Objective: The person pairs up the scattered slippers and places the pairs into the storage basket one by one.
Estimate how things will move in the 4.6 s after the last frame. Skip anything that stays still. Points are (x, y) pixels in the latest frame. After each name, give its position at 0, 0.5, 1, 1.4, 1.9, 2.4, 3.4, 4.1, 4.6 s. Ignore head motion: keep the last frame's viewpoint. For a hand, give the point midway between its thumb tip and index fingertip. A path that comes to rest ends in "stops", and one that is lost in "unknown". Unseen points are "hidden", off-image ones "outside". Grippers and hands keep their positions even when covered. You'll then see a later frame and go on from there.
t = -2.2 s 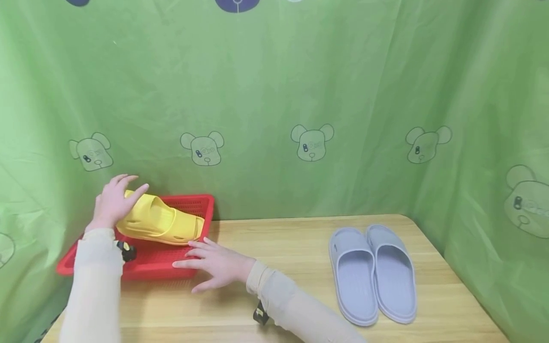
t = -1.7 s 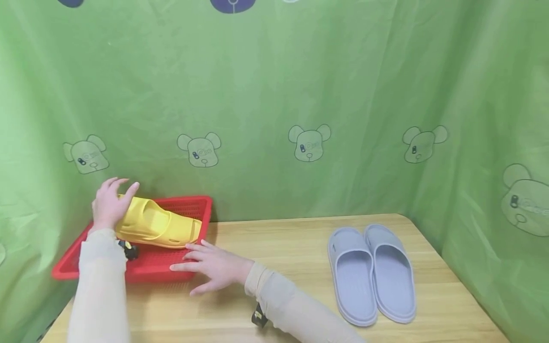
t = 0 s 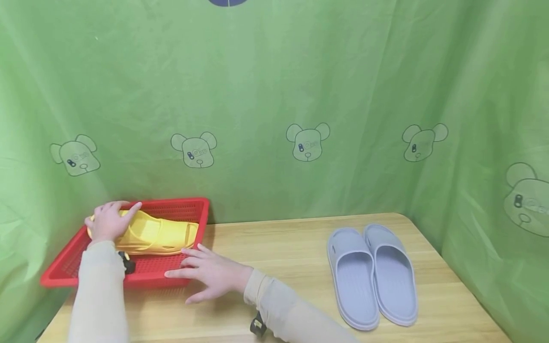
right hand: (192, 287) (192, 287) (192, 287) (192, 286) (194, 285) (201, 283) (234, 266) (269, 255) (289, 253)

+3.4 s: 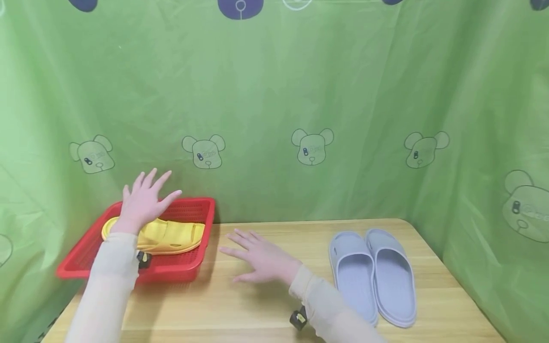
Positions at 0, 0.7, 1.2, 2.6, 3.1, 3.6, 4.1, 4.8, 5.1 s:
left hand: (190, 182) (203, 190) (223, 202) (275, 225) (296, 231) unknown
right hand: (239, 263) (273, 253) (292, 252) (340, 250) (354, 245) (371, 241) (384, 240) stops

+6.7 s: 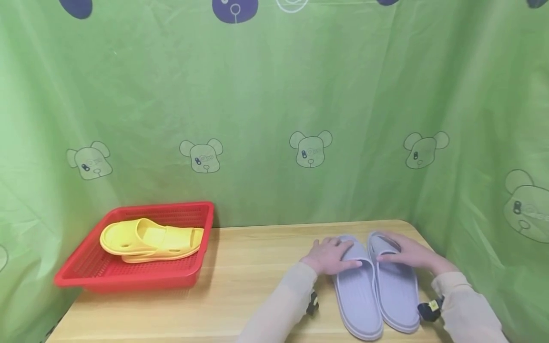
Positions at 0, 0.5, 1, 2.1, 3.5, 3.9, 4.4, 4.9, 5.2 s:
lavender-grey slipper: (355, 286) (349, 287) (340, 285) (324, 283) (308, 274) (301, 267) (296, 256) (292, 248) (288, 243)
lavender-grey slipper: (395, 281) (395, 282) (391, 279) (384, 274) (381, 274) (374, 265) (368, 257) (367, 251) (369, 246)
left hand: (369, 249) (360, 248) (349, 245) (329, 246) (309, 240) (301, 234) (295, 227) (290, 222) (284, 220)
right hand: (390, 243) (391, 240) (392, 236) (389, 233) (387, 233) (387, 228) (387, 223) (389, 220) (392, 218)

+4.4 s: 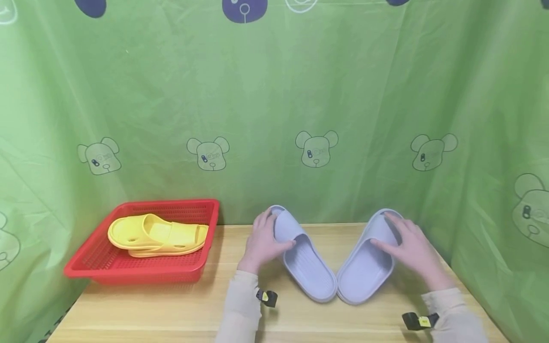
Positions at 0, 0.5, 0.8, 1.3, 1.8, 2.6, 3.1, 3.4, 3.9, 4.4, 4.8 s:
lavender-grey slipper: (299, 255) (296, 247) (292, 242) (286, 232) (286, 229) (299, 229) (302, 228) (304, 229) (312, 229) (314, 230) (317, 233)
lavender-grey slipper: (372, 257) (372, 252) (373, 247) (371, 241) (368, 240) (360, 239) (355, 240) (356, 240) (361, 237) stops
left hand: (299, 226) (294, 222) (289, 219) (279, 215) (279, 213) (292, 215) (296, 215) (296, 215) (304, 217) (306, 218) (308, 215)
right hand: (392, 225) (394, 222) (397, 220) (399, 220) (396, 221) (388, 220) (383, 223) (381, 221) (379, 222) (381, 222) (385, 222)

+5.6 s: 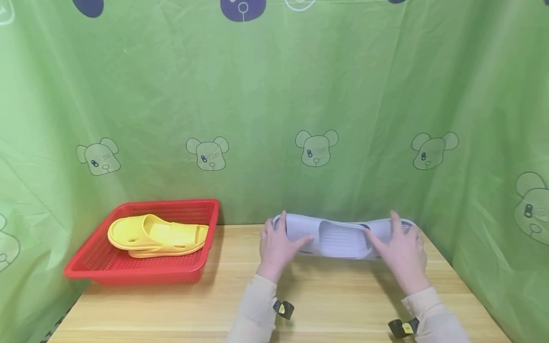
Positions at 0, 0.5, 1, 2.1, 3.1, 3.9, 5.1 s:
lavender-grey slipper: (323, 237) (325, 240) (332, 239) (332, 239) (333, 243) (330, 238) (311, 237)
lavender-grey slipper: (373, 235) (369, 236) (377, 237) (375, 236) (368, 238) (366, 233) (348, 237)
left hand: (311, 222) (313, 225) (318, 227) (323, 235) (329, 238) (328, 236) (308, 233)
right hand: (392, 219) (390, 219) (395, 221) (395, 220) (387, 221) (385, 221) (367, 236)

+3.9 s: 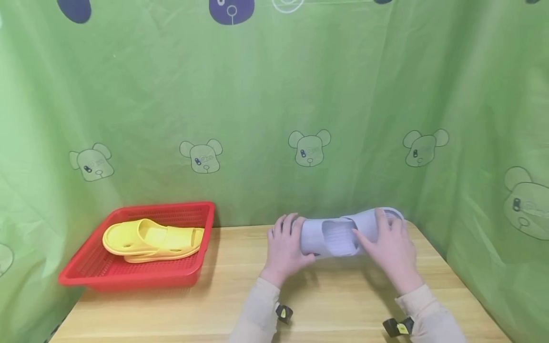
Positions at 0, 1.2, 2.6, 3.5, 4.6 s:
lavender-grey slipper: (325, 237) (306, 237) (308, 241) (307, 241) (313, 241)
lavender-grey slipper: (360, 232) (343, 235) (345, 245) stops
left hand: (323, 235) (303, 232) (305, 236) (305, 236) (311, 236)
right hand: (379, 218) (361, 235) (361, 245) stops

